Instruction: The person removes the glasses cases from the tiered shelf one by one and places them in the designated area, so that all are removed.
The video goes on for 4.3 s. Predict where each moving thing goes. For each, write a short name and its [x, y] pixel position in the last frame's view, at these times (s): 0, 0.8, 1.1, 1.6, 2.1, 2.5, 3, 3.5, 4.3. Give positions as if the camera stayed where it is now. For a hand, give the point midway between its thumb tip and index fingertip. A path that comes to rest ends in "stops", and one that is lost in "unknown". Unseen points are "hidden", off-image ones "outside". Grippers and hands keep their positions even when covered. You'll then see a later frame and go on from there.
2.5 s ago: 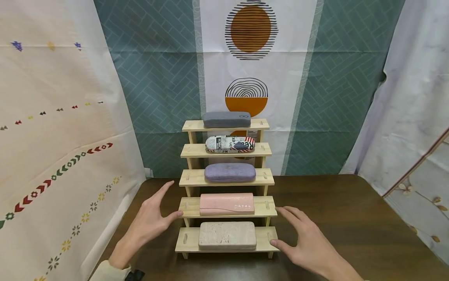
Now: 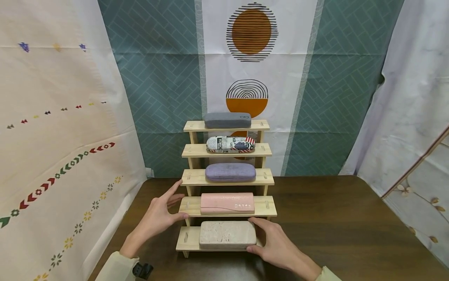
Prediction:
beige glasses case: [228, 234] [231, 235] [231, 236] [231, 236] [232, 236] [231, 236] [231, 237] [233, 237] [241, 239]

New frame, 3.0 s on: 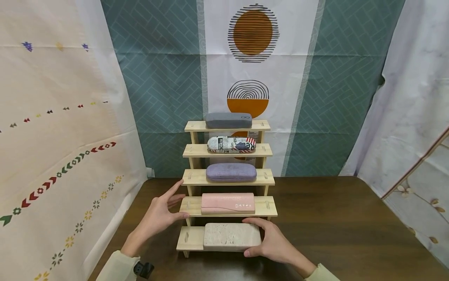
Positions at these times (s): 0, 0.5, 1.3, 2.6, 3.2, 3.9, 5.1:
beige glasses case: [232, 237] [233, 237] [242, 238] [290, 218] [311, 208] [319, 206] [315, 209]
right hand: [240, 237] [240, 237] [250, 237] [300, 216] [322, 207] [330, 205] [324, 207]

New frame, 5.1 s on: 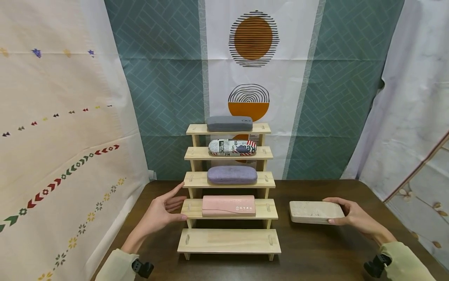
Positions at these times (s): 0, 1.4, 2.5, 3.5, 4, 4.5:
beige glasses case: [316, 212] [313, 212] [311, 211] [312, 211] [310, 206] [308, 200]
right hand: [325, 210] [320, 210] [318, 209] [321, 210] [320, 205] [318, 200]

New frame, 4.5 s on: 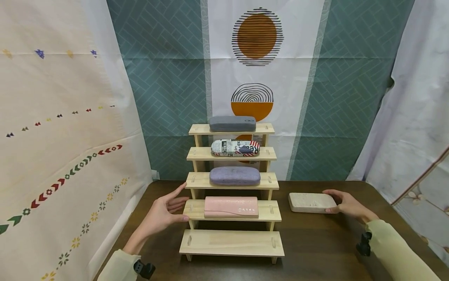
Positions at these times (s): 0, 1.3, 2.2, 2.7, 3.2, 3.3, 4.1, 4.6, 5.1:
right hand: [322, 202] [322, 197] [301, 205] [279, 216] [254, 211] [251, 209] [242, 207] stops

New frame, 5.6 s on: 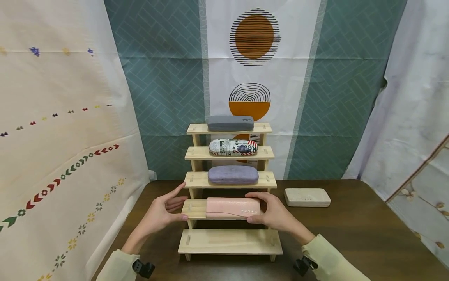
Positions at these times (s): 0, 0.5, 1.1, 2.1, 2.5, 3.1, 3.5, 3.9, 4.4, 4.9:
pink glasses case: [234, 208] [233, 208] [233, 208] [233, 209] [237, 209] [245, 208] [251, 208] [261, 209] [279, 209] [303, 209]
right hand: [243, 208] [244, 209] [245, 209] [246, 207] [251, 207] [259, 207] [266, 207] [276, 208] [296, 210] [320, 209]

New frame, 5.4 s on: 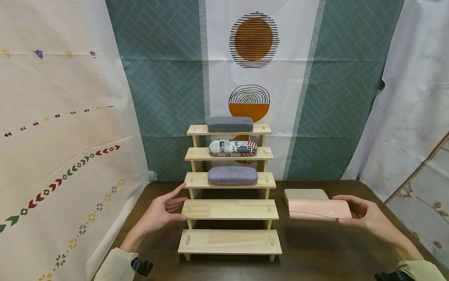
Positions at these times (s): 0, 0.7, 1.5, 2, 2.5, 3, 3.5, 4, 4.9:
right hand: [335, 208] [334, 213] [329, 212] [328, 213] stops

